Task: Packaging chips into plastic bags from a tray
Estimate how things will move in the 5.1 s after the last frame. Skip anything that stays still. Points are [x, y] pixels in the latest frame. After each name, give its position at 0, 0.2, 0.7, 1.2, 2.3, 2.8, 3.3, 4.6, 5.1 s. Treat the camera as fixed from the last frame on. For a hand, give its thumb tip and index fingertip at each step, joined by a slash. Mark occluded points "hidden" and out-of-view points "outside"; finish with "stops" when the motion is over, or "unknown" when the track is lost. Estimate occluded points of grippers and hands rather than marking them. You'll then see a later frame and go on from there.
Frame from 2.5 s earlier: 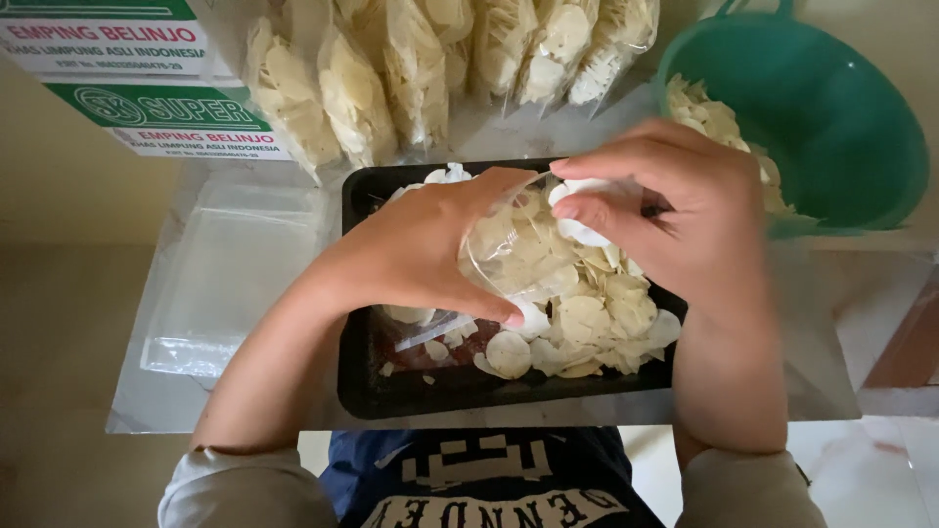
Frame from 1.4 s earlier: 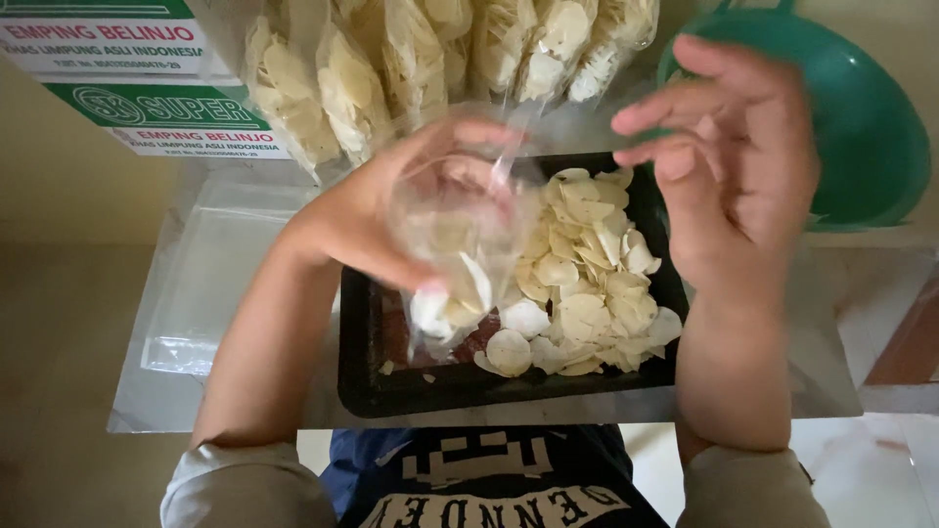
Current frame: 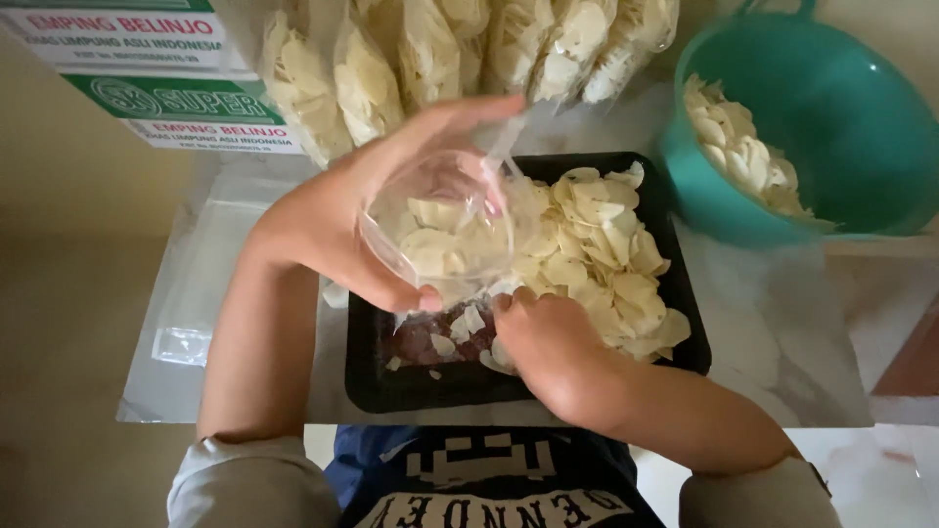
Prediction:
clear plastic zip bag: [445, 227] [439, 226] [451, 218] [483, 238] [492, 246] [493, 248] [494, 249] [451, 237] [459, 224]
handful of pale chips: hidden hidden [564, 270] [615, 185] [591, 202] [574, 219] [534, 243] hidden hidden
left hand: [432, 310]/[503, 104] [417, 306]/[497, 99] [444, 298]/[502, 83] [486, 313]/[544, 140] [482, 325]/[550, 156] [480, 327]/[553, 157] [483, 329]/[555, 160] [433, 294]/[520, 107] [444, 299]/[517, 111]
right hand: [530, 331]/[519, 314] [523, 321]/[510, 308] [565, 278]/[564, 267] [637, 209]/[654, 155] [608, 205]/[606, 185] [586, 224]/[592, 194] [584, 232]/[582, 179] [572, 266]/[567, 254] [528, 339]/[549, 313]

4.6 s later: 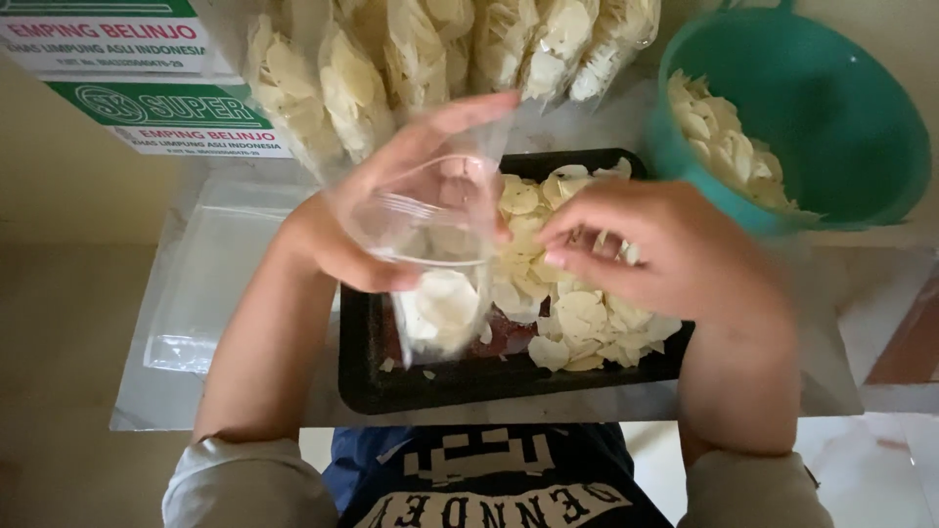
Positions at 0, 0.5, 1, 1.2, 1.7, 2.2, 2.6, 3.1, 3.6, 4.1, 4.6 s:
clear plastic zip bag: [433, 235] [440, 222] [441, 218] [444, 218] [462, 234] [468, 239] [471, 238] [471, 239] [473, 240] [454, 183] [515, 213]
handful of pale chips: hidden hidden [527, 253] [575, 243] [623, 153] [571, 166] [583, 191] [569, 200] hidden hidden hidden
left hand: [418, 292]/[496, 104] [428, 297]/[494, 109] [434, 299]/[496, 123] [444, 296]/[498, 122] [474, 304]/[516, 149] [470, 311]/[522, 162] [473, 309]/[522, 160] [473, 309]/[522, 161] [473, 314]/[529, 166] [497, 207]/[417, 39] [445, 131]/[399, 28]
right hand: [556, 261]/[550, 249] [518, 337]/[538, 310] [551, 279]/[563, 281] [586, 262]/[578, 254] [628, 170]/[644, 160] [582, 185]/[582, 176] [585, 201]/[644, 140] [591, 211]/[602, 187] [544, 237]/[556, 166] [546, 239]/[565, 230] [559, 230]/[556, 224]

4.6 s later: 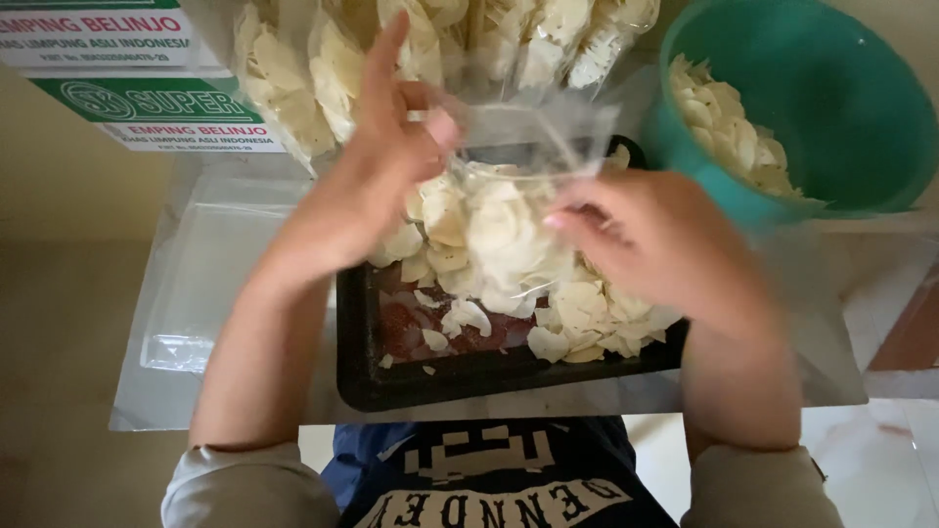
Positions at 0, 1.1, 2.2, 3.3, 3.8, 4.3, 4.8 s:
clear plastic zip bag: [516, 205] [543, 204] [512, 197] [514, 185] [525, 201] [498, 182] [505, 207]
left hand: [444, 121]/[396, 15] [478, 184]/[488, 173] [537, 295]/[534, 117] [483, 207]/[488, 81] [482, 182]/[485, 222] [438, 143]/[356, 7] [516, 308]/[444, 45]
right hand: [560, 223]/[558, 217] [593, 253]/[599, 259] [472, 351]/[581, 100] [507, 250]/[648, 44] [522, 253]/[507, 241] [537, 240]/[528, 233] [504, 307]/[501, 289]

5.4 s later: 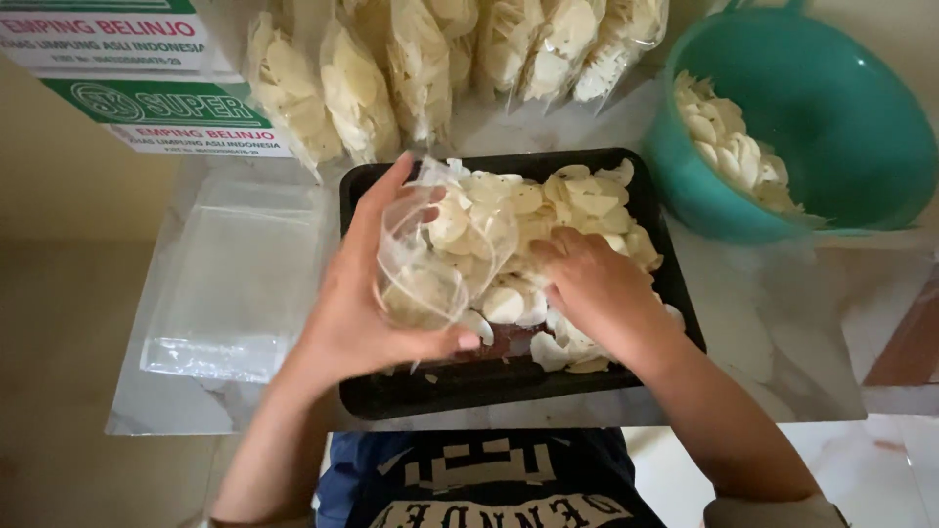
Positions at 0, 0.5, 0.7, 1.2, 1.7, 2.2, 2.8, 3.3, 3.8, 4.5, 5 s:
clear plastic zip bag: [437, 257] [467, 260] [463, 255] [475, 262] [477, 262] [415, 261] [454, 256] [456, 255] [477, 256] [491, 266] [493, 266]
handful of pale chips: hidden [577, 219] [616, 156] [553, 212] [546, 228] hidden hidden hidden hidden hidden hidden
handful of pale chips: hidden hidden hidden hidden hidden hidden hidden [590, 279] [574, 274] [600, 228] [619, 227]
left hand: [476, 341]/[409, 162] [466, 358]/[424, 210] [469, 366]/[423, 209] [468, 368]/[431, 217] [468, 369]/[431, 217] [441, 335]/[393, 206] [462, 361]/[419, 215] [462, 359]/[422, 220] [462, 377]/[432, 220] [471, 375]/[440, 228] [474, 375]/[442, 229]
right hand: [561, 276]/[537, 242] [592, 233]/[591, 224] [652, 165]/[645, 146] [584, 235]/[592, 201] [575, 228]/[568, 214] [607, 240]/[595, 206] [555, 289]/[537, 248] [575, 296]/[584, 283] [557, 284]/[553, 264] [620, 236]/[634, 190] [637, 226]/[642, 186]

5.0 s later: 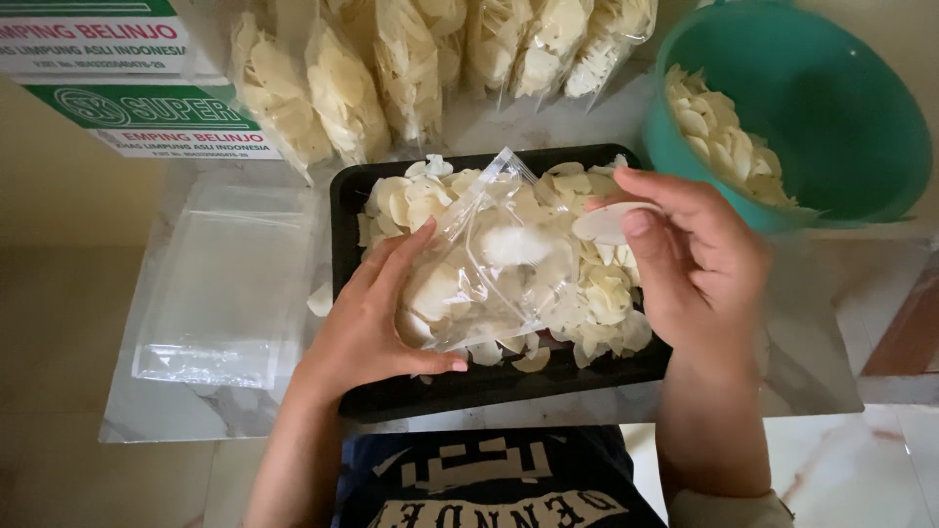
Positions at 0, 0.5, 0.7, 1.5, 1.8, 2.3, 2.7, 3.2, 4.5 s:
clear plastic zip bag: [484, 264] [487, 265] [492, 264] [498, 249] [478, 262] [487, 224] [504, 246] [502, 230] [474, 292]
handful of pale chips: [609, 223] [601, 217] [502, 253] hidden hidden hidden hidden hidden hidden
left hand: [467, 374]/[433, 227] [464, 374]/[435, 228] [466, 375]/[436, 230] [458, 363]/[399, 213] [457, 369]/[407, 217] [425, 297]/[438, 277] [439, 295]/[448, 303] [512, 374]/[433, 254] [447, 378]/[444, 309]
right hand: [626, 222]/[631, 181] [649, 211]/[659, 188] [606, 255]/[597, 151] [570, 289]/[570, 286] [537, 290]/[552, 290] [548, 282]/[530, 250] [523, 299]/[509, 302] [574, 278]/[552, 259] [644, 267]/[645, 226]

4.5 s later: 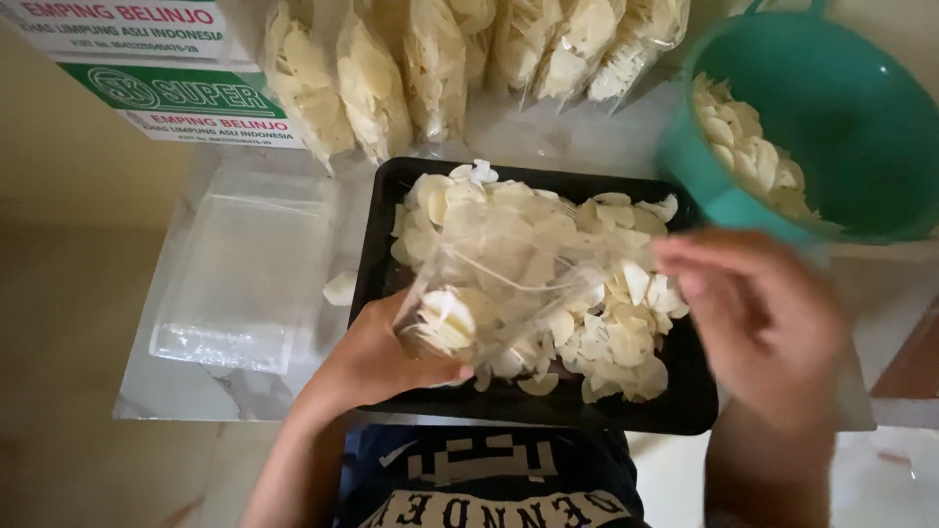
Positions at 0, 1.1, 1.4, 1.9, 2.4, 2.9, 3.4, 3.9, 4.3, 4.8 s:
clear plastic zip bag: [491, 293] [515, 310] [516, 313] [519, 314] [505, 311] [515, 314] [524, 320] [516, 326] [537, 333] [523, 309]
left hand: [461, 378]/[460, 309] [474, 403]/[474, 303] [471, 394]/[470, 309] [470, 387]/[467, 305] [470, 379]/[468, 310] [474, 379]/[474, 310] [459, 410]/[471, 319] [461, 412]/[480, 307] [468, 428]/[486, 301] [441, 400]/[457, 291]
right hand: [672, 279]/[678, 239] [503, 334]/[466, 320] [494, 313]/[478, 301] [511, 349]/[490, 327] [530, 330]/[498, 306] [497, 343]/[465, 326] [571, 355]/[541, 341] [589, 350]/[533, 347] [548, 387]/[492, 372] [768, 229]/[694, 232]

